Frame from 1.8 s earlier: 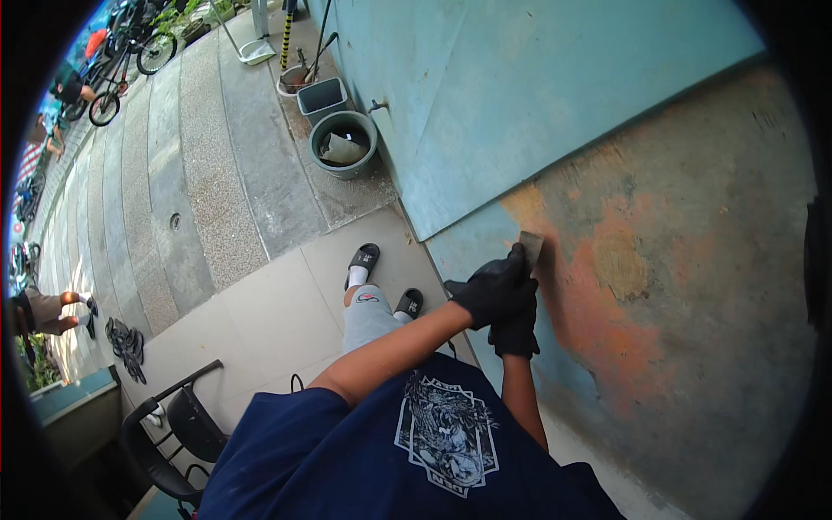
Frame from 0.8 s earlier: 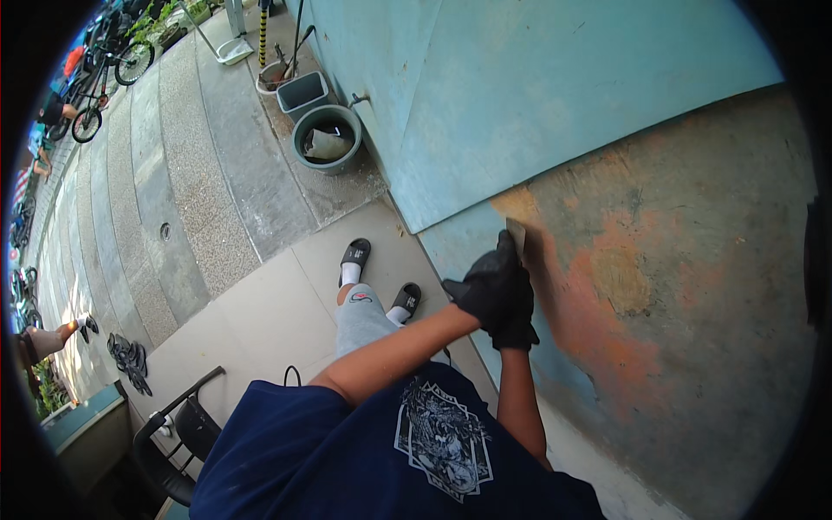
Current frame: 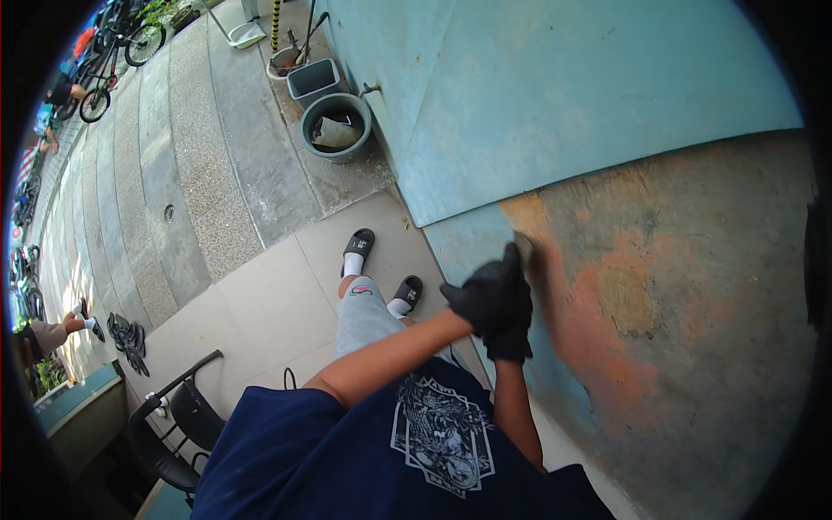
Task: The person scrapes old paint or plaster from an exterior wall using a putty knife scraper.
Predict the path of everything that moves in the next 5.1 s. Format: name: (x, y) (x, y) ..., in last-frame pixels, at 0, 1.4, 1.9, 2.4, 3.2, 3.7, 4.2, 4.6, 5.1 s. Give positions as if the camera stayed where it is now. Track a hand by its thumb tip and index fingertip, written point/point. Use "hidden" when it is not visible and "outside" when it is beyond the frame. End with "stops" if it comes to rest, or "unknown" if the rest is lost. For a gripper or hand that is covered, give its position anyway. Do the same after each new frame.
putty knife with green and black handle: (523, 253) (517, 251) (509, 232) (507, 223) (509, 233) (504, 225) (503, 224) (537, 302) (509, 339)
left hand: (520, 273)/(515, 240) (513, 263)/(509, 231) (509, 257)/(502, 232) (507, 250)/(498, 224) (505, 249)/(499, 221) (503, 254)/(495, 230) (501, 244)/(493, 226) (538, 328)/(535, 281) (524, 249)/(499, 208)
right hand: (480, 295)/(506, 265) (479, 272)/(497, 256) (476, 267)/(489, 255) (475, 257)/(490, 248) (469, 252)/(483, 242) (465, 257)/(481, 245) (464, 259)/(477, 245) (507, 326)/(510, 323) (499, 359)/(496, 356)

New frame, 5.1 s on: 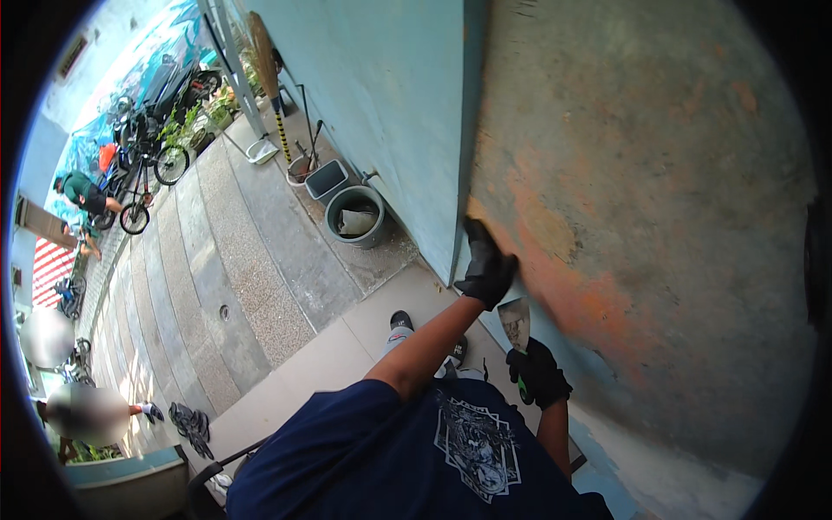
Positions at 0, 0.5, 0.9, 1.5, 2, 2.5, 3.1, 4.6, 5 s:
putty knife with green and black handle: (519, 335) (499, 363) (436, 372) (442, 371) (493, 331) (507, 275) (513, 276) (509, 267) (514, 269)
left hand: (509, 253)/(479, 228) (491, 298)/(476, 306) (420, 367)/(420, 365) (421, 353)/(426, 359) (472, 350)/(467, 323) (512, 296)/(498, 270) (514, 305)/(508, 277) (509, 302)/(502, 270) (512, 299)/(504, 293)
right hand: (513, 355)/(513, 355) (501, 383)/(498, 376) (434, 394)/(429, 383) (441, 408)/(438, 405) (474, 357)/(481, 349) (491, 300)/(497, 275) (484, 303)/(498, 285) (484, 293)/(497, 274) (487, 305)/(499, 298)

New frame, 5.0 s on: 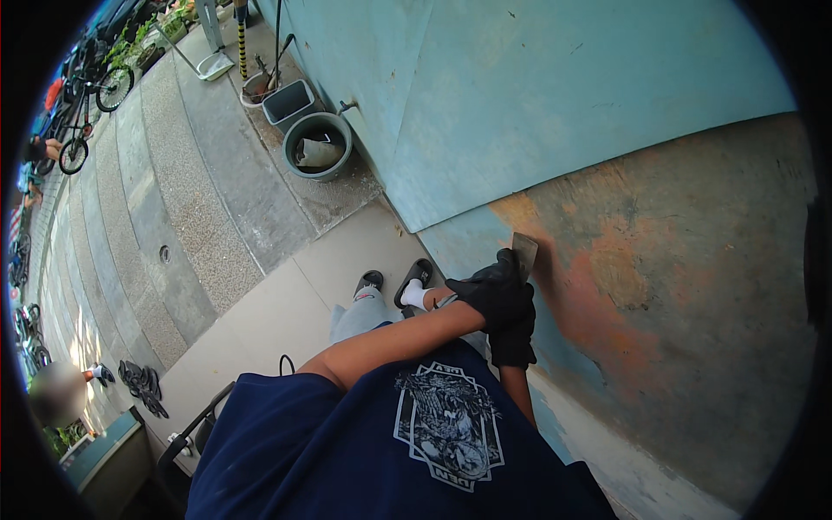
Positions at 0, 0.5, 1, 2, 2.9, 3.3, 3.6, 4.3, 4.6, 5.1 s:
putty knife with green and black handle: (523, 260) (516, 252) (504, 239) (502, 235) (507, 236) (503, 229) (505, 230) stops
left hand: (517, 292)/(507, 282) (510, 291)/(502, 285) (512, 273)/(499, 250) (508, 268)/(498, 244) (515, 263)/(496, 245) (513, 258)/(494, 237) (513, 257)/(492, 241) (510, 266)/(496, 244) stops
right hand: (490, 294)/(502, 288) (484, 288)/(498, 275) (482, 280)/(493, 268) (478, 275)/(488, 267) (487, 278)/(495, 267) (485, 276)/(492, 262) (490, 278)/(499, 267) (486, 284)/(491, 271) (489, 285)/(497, 280) (493, 283)/(498, 279)

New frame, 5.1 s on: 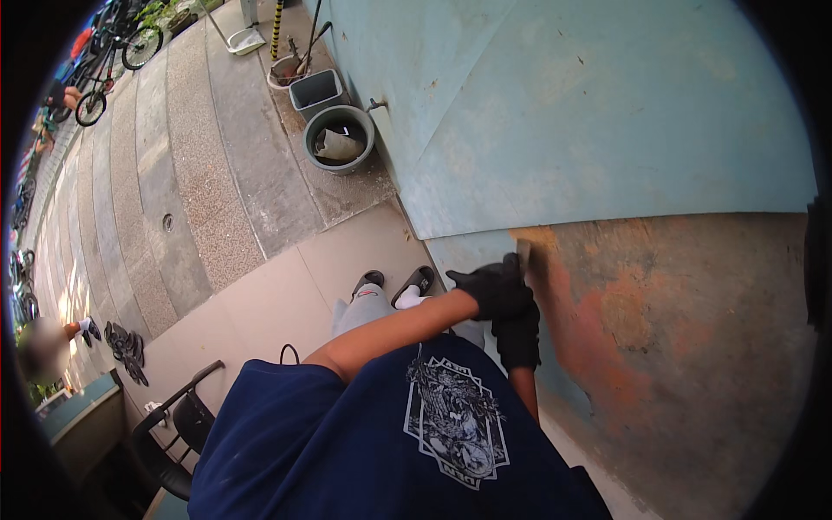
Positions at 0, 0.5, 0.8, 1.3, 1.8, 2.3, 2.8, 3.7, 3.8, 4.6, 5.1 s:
putty knife with green and black handle: (523, 261) (524, 263) (522, 258) (525, 264) (520, 260) (524, 262) (512, 248) stops
left hand: (525, 294)/(507, 273) (528, 293)/(511, 272) (529, 290)/(512, 271) (528, 293)/(514, 274) (527, 290)/(513, 268) (525, 288)/(511, 268) (519, 276)/(502, 257) stops
right hand: (500, 306)/(505, 302) (503, 309)/(508, 299) (500, 309)/(507, 299) (502, 307)/(508, 301) (500, 307)/(506, 304) (500, 306)/(507, 298) (491, 296)/(497, 286) (488, 285)/(491, 288) stops

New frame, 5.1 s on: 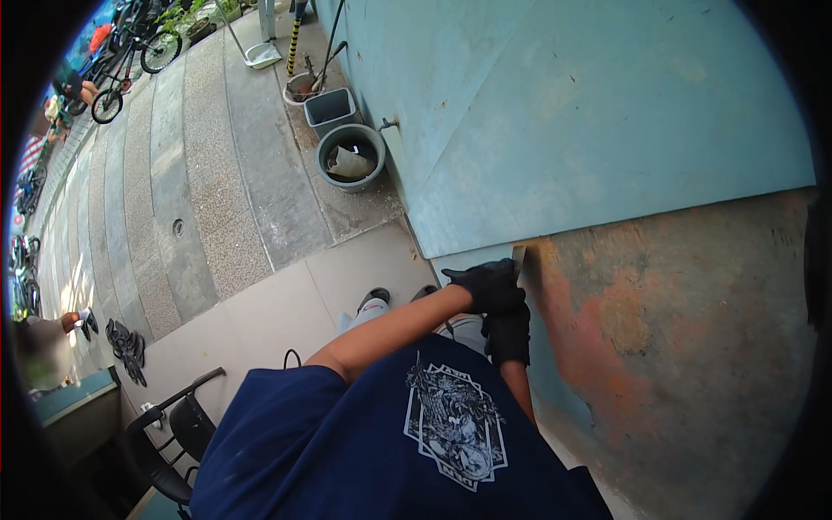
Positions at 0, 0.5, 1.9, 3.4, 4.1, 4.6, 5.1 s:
putty knife with green and black handle: (517, 265) (511, 259) (520, 269) (511, 263) (522, 363) (537, 299) (539, 293)
left hand: (517, 288)/(506, 272) (517, 289)/(504, 270) (521, 292)/(510, 273) (515, 288)/(500, 268) (511, 297)/(484, 294) (545, 327)/(526, 295) (531, 314)/(529, 284)
right hand: (490, 300)/(492, 302) (490, 305)/(489, 306) (493, 312)/(498, 305) (488, 304)/(491, 302) (504, 378)/(508, 358) (510, 332)/(521, 312) (503, 323)/(522, 303)

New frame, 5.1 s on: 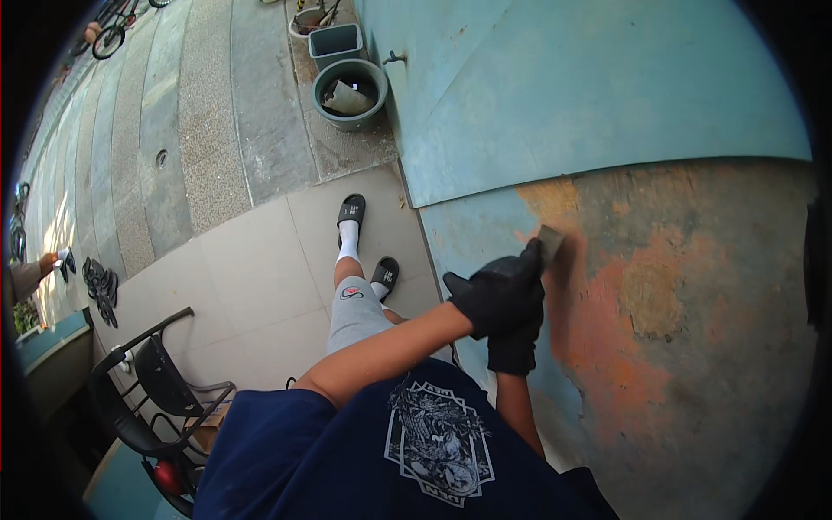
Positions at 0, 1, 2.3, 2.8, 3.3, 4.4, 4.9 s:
putty knife with green and black handle: (543, 253) (547, 246) (539, 235) (546, 251) (537, 227) (545, 243) (544, 238)
left hand: (533, 276)/(534, 240) (532, 273)/(537, 233) (529, 266)/(531, 229) (531, 272)/(535, 237) (528, 255)/(529, 227) (533, 266)/(536, 235) (531, 267)/(533, 238)
right hand: (496, 283)/(521, 262) (495, 283)/(519, 268) (495, 284)/(514, 272) (499, 278)/(517, 264) (492, 273)/(510, 261) (493, 283)/(509, 270) (495, 280)/(507, 273)

